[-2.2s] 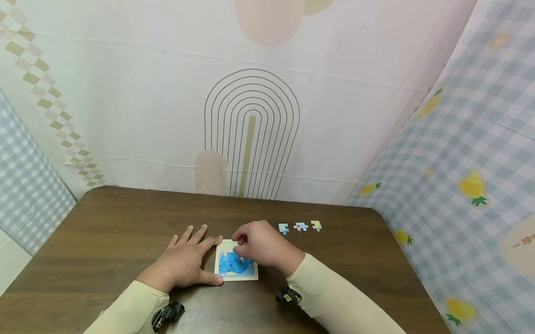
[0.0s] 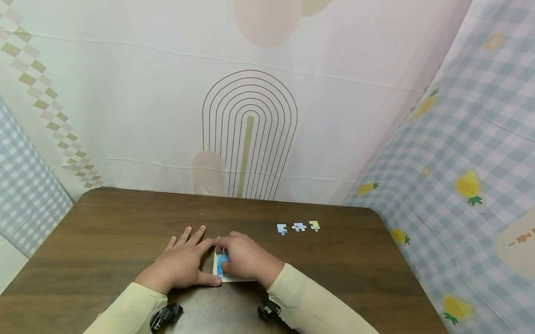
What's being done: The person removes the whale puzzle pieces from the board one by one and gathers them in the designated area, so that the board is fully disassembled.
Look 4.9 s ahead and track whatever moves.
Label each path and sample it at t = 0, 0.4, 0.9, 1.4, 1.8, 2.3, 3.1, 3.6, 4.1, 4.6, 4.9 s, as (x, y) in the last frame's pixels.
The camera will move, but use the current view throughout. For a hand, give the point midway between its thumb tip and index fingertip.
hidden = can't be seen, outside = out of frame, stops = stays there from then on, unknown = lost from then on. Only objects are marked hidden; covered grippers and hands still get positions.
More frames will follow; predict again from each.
blue whale puzzle edge piece: (222, 258) (223, 257) (223, 257) (221, 261) (224, 257) (249, 242) (284, 231) (285, 240) stops
right hand: (223, 259) (223, 259) (223, 260) (221, 263) (222, 256) (252, 240) (287, 227) (289, 234) stops

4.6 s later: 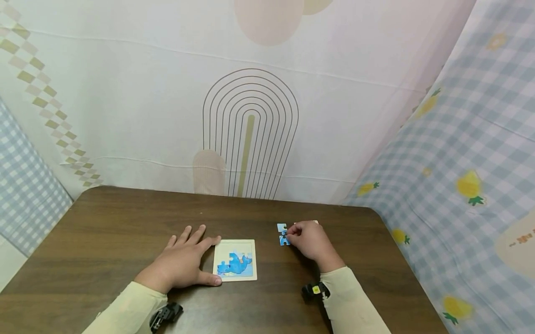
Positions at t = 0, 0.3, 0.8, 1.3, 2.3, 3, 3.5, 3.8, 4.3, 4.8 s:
right hand: (290, 237) (289, 237) (287, 235) (264, 237) (238, 256) (239, 258) (238, 257) (237, 257) (237, 253) (246, 250)

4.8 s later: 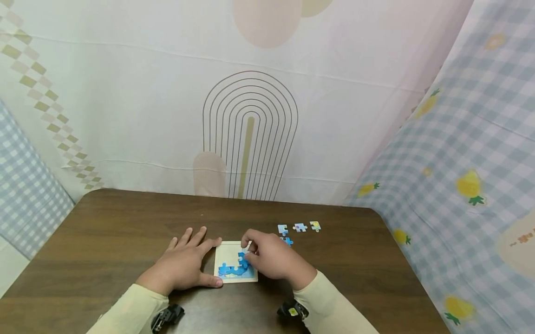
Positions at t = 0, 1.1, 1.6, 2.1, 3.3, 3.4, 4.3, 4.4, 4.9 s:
blue whale puzzle piece with tabs: (244, 256) (291, 234) (302, 239) (304, 243) hidden hidden (304, 243) stops
right hand: (247, 252) (295, 226) (306, 231) (308, 235) (283, 230) (273, 233) (248, 258) stops

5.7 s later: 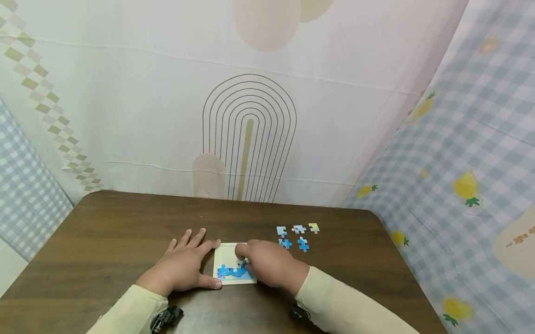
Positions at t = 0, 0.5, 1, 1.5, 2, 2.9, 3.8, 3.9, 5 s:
pale blue whale-tail puzzle piece: (244, 262) (248, 257) (252, 253) (281, 237) (305, 230) (317, 241) stops
right hand: (246, 263) (243, 264) (254, 251) (282, 237) (307, 226) (321, 234) (317, 229) (308, 229) (234, 267)

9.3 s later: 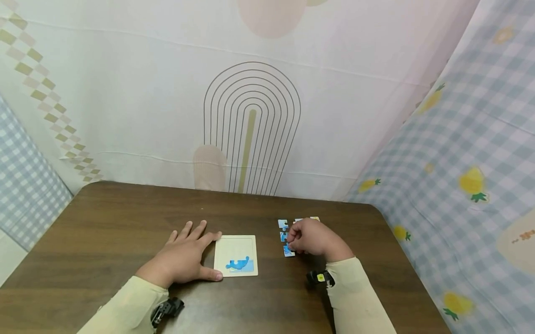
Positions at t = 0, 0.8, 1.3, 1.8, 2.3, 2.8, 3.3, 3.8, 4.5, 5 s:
blue whale-belly puzzle piece: (236, 265) (236, 265) (236, 265) (236, 265) (234, 265) (234, 265) (235, 264) (235, 268) (242, 270) (268, 249)
right hand: (293, 246) (294, 243) (274, 239) (240, 256) (236, 261) (237, 263) (240, 264) (242, 265) (245, 264) (271, 244)

